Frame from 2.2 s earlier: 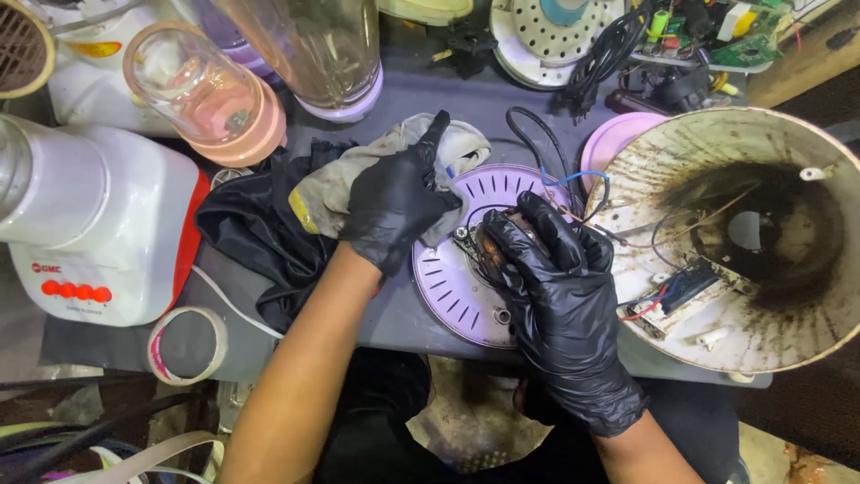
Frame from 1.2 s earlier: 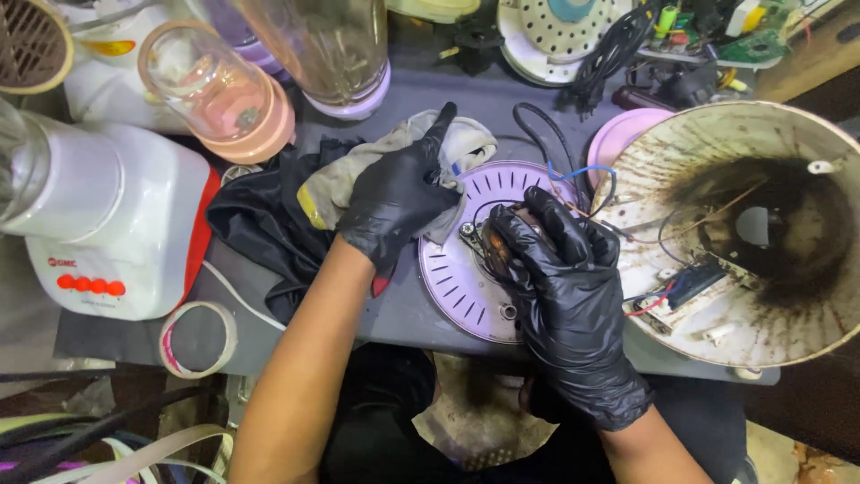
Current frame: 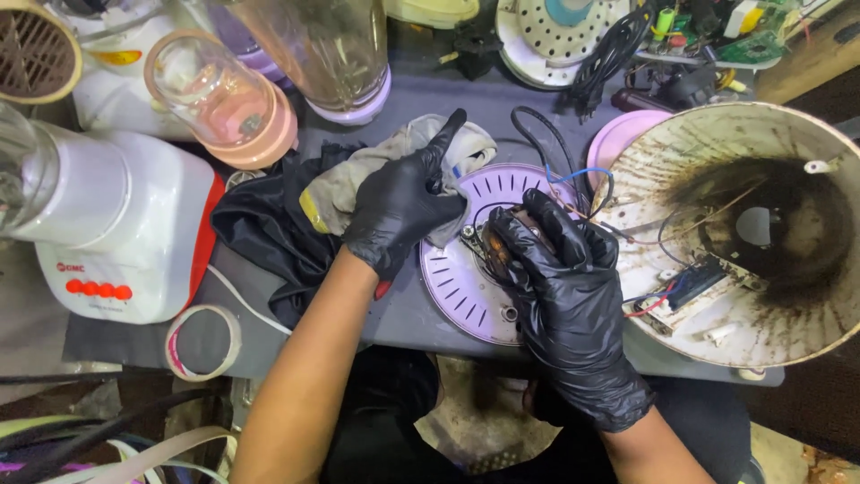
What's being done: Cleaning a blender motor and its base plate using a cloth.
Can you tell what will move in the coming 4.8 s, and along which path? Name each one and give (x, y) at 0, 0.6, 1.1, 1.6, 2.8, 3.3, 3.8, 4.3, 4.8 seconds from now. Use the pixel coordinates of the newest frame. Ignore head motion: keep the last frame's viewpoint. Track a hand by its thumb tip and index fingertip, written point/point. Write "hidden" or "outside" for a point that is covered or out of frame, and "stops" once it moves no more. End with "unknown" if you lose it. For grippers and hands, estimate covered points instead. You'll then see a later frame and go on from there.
grey cloth with yellow and blue trim: (390, 168) (391, 166) (391, 168) (391, 166) (397, 163) (399, 164) (399, 164) (403, 169) (398, 185)
left hand: (457, 201)/(463, 114) (457, 201)/(462, 111) (461, 204)/(465, 115) (458, 204)/(464, 111) (447, 200)/(461, 142) (473, 235)/(492, 179) (468, 233)/(485, 179) (454, 221)/(462, 165) (449, 245)/(482, 206)

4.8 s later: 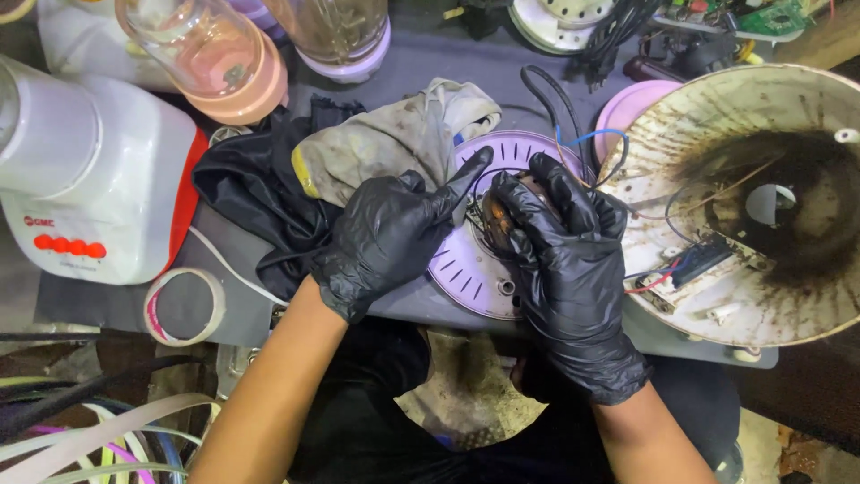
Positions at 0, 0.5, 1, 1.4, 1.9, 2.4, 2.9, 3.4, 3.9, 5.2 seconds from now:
grey cloth with yellow and blue trim: (394, 145) (394, 158) (393, 166) (396, 162) (401, 160) (398, 154) (403, 146) (401, 147) (392, 142) (401, 153)
left hand: (446, 213)/(483, 170) (444, 247)/(447, 179) (436, 271)/(461, 199) (442, 259)/(475, 196) (453, 267)/(476, 208) (449, 243)/(469, 187) (371, 190)/(331, 130) (425, 191)/(422, 135) (439, 201)/(469, 162) (434, 175)/(417, 127)

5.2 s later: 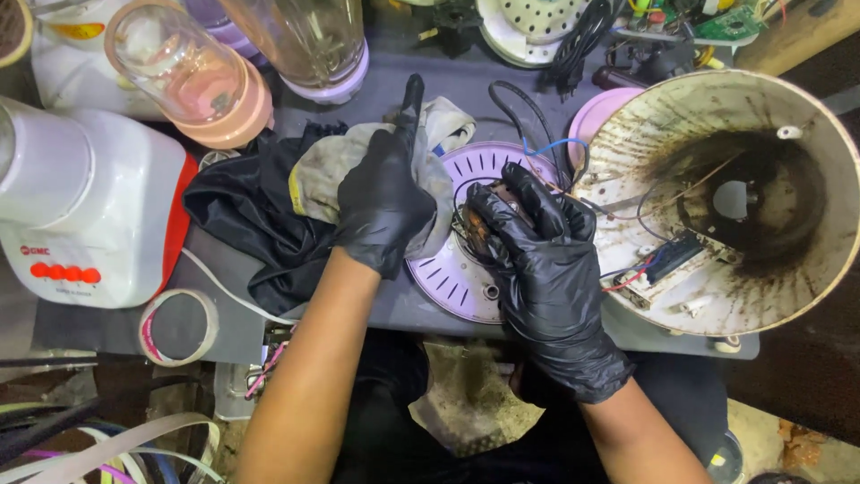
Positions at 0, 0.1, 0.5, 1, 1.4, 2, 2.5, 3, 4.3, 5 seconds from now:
left hand: (415, 190)/(397, 145) (421, 177)/(399, 135) (416, 206)/(441, 105) (398, 212)/(429, 98) (418, 192)/(413, 98) (416, 192)/(433, 111) (398, 200)/(430, 108) (404, 189)/(412, 115) (422, 231)/(440, 174) (422, 207)/(454, 144)

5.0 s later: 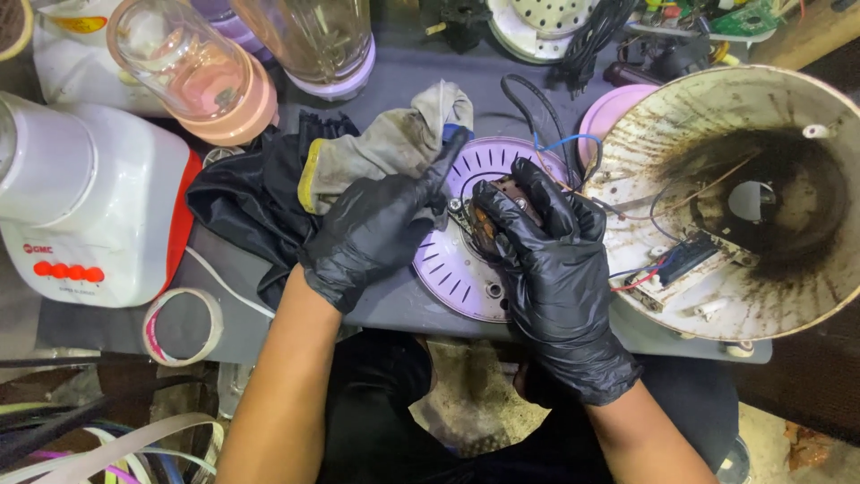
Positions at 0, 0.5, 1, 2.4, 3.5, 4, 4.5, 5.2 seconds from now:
grey cloth with yellow and blue trim: (387, 151) (394, 149) (391, 137) (394, 130) (398, 149) (406, 152) (404, 154) (398, 153)
left hand: (430, 198)/(464, 134) (391, 151)/(361, 90) (437, 184)/(452, 141) (422, 183)/(439, 142) (418, 215)/(417, 148) (419, 194)/(394, 117) (412, 224)/(414, 131) (438, 226)/(468, 188)

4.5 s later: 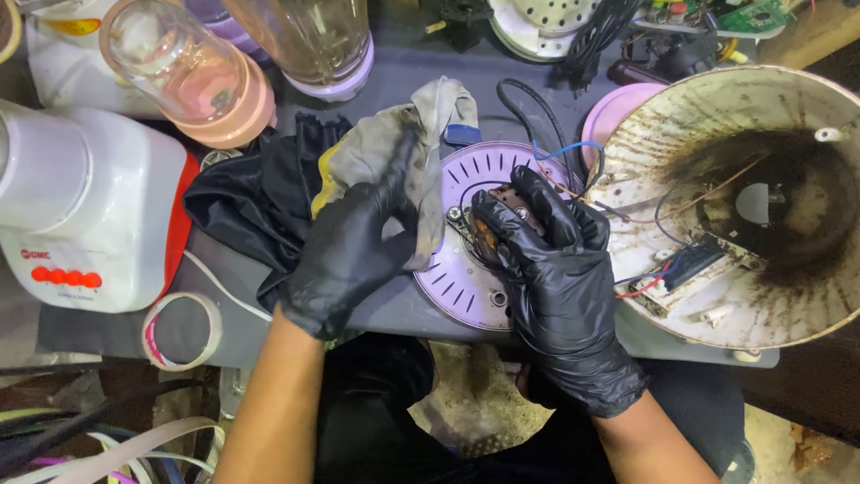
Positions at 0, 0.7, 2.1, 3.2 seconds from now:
left hand: (408, 232)/(409, 138) (435, 234)/(464, 195) (440, 267)/(451, 221) (360, 195)/(369, 164)

